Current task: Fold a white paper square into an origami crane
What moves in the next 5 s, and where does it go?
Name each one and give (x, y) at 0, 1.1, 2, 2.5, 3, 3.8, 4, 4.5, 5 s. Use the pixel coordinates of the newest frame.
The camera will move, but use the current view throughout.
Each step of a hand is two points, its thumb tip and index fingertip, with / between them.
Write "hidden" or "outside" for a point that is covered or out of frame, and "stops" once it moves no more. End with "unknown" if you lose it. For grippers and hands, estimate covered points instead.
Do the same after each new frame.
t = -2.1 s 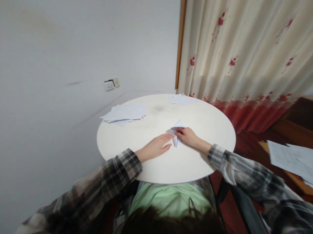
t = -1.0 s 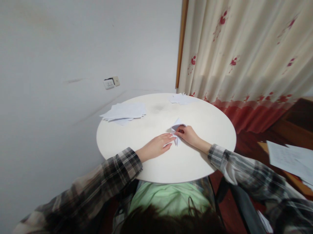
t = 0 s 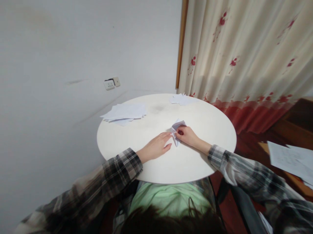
left hand: (171, 145)/(174, 137) (171, 145)/(175, 140) (170, 145)/(176, 140) (171, 145)/(174, 141) (168, 140)/(173, 132) (169, 145)/(177, 141) stops

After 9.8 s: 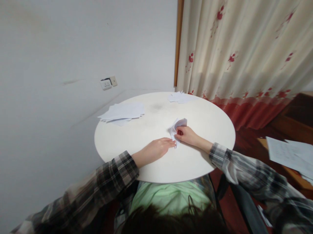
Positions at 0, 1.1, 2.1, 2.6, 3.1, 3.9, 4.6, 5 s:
left hand: (167, 148)/(176, 147) (167, 150)/(176, 149) (167, 150)/(176, 147) (166, 150)/(176, 148) (168, 148)/(177, 144) (170, 150)/(176, 144) (170, 152)/(175, 155) (170, 154)/(178, 150)

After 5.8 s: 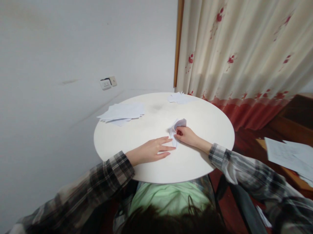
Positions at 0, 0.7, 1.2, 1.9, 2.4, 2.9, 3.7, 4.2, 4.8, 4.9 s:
left hand: (169, 154)/(176, 149) (169, 155)/(176, 149) (171, 153)/(175, 145) (168, 151)/(173, 143) (169, 151)/(174, 140) (168, 151)/(173, 141) (170, 149)/(174, 139) (169, 142)/(173, 140) (170, 137)/(173, 130) (170, 137)/(173, 131)

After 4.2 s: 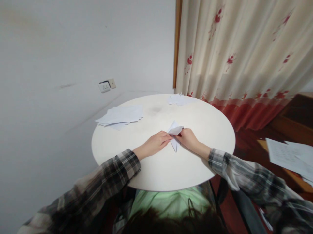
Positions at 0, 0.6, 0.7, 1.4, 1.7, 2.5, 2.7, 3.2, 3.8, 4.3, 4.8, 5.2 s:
left hand: (170, 141)/(174, 140) (171, 137)/(174, 131) (171, 137)/(174, 131) (172, 137)/(175, 135) (172, 138)/(174, 136) (171, 137)/(176, 127) (170, 138)/(177, 129) (170, 137)/(177, 130) (170, 137)/(178, 130) (172, 137)/(177, 130) (171, 137)/(175, 132) (171, 138)/(173, 132)
right hand: (175, 135)/(176, 136) (175, 137)/(176, 137) (175, 137)/(176, 138) (172, 137)/(172, 139) (176, 137)/(175, 138) (173, 135)/(173, 137) (173, 135)/(173, 134) (171, 130)/(174, 132) (174, 127)/(175, 131) (176, 137)/(176, 124) (177, 134)/(178, 133) (176, 133)/(175, 134)

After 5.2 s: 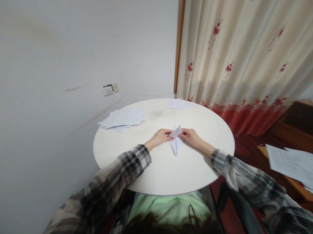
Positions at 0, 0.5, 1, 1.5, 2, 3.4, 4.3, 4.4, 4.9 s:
right hand: (179, 135)/(178, 136) (174, 140)/(176, 135) (175, 141)/(176, 134) (175, 141)/(176, 135) (174, 140)/(175, 134) (171, 142)/(171, 134) (173, 140)/(172, 134) (174, 139)/(172, 135) (175, 138)/(173, 137)

